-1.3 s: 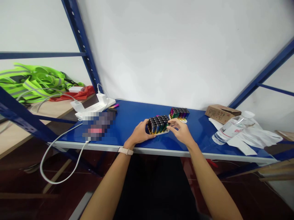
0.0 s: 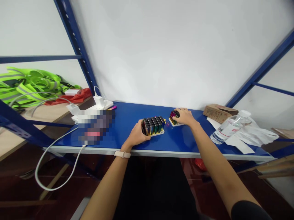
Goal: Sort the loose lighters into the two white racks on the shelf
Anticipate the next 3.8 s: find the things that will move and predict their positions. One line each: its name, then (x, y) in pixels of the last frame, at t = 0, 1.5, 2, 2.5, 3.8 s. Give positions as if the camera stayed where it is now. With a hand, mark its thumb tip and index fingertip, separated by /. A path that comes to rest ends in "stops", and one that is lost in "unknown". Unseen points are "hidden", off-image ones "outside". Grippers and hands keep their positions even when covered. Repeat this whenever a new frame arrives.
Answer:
left hand: (150, 137)/(147, 123) (151, 135)/(148, 120) (151, 134)/(144, 115) (152, 133)/(148, 118) (154, 133)/(146, 119)
right hand: (173, 117)/(174, 111) (173, 133)/(173, 132) (174, 132)/(173, 129) (173, 128)/(170, 132) (177, 129)/(174, 137)

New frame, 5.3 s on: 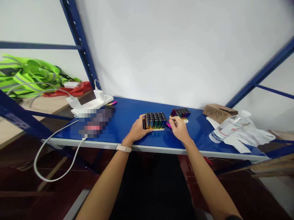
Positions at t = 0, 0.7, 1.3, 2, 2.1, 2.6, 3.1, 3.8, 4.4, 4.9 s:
white rack of green, blue and orange lighters: (154, 122) (153, 122) (135, 114) (147, 119) stops
white rack of purple and pink lighters: (181, 114) (181, 114) (181, 114) (181, 114) (181, 114) (181, 114) (181, 114) (181, 114) (180, 116) (174, 118)
pink-purple lighter: (169, 125) (176, 123) (179, 125) (185, 128) (185, 129) (185, 130) (185, 120) (183, 116) hidden hidden
left hand: (153, 130)/(147, 115) (151, 131)/(147, 116) (135, 122)/(126, 110) (144, 126)/(139, 111) stops
right hand: (170, 121)/(169, 121) (176, 123)/(175, 123) (180, 123)/(177, 124) (187, 122)/(181, 130) (186, 122)/(183, 131) (186, 124)/(184, 131) (184, 119)/(186, 120) (182, 116)/(182, 115) (186, 110)/(190, 105) (175, 112)/(176, 109)

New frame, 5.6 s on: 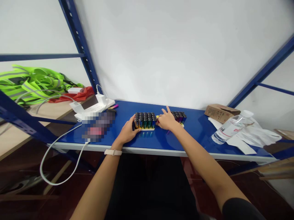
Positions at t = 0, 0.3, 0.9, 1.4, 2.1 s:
white rack of green, blue and orange lighters: (145, 121) (145, 121) (145, 121) (146, 121) (151, 123)
red-orange and yellow lighter: (158, 119) (157, 125) (165, 130) (166, 132) (185, 130)
right hand: (157, 123)/(159, 121) (164, 127)/(158, 127) (163, 133)/(164, 135) (168, 135)/(167, 130) (188, 124)/(182, 131)

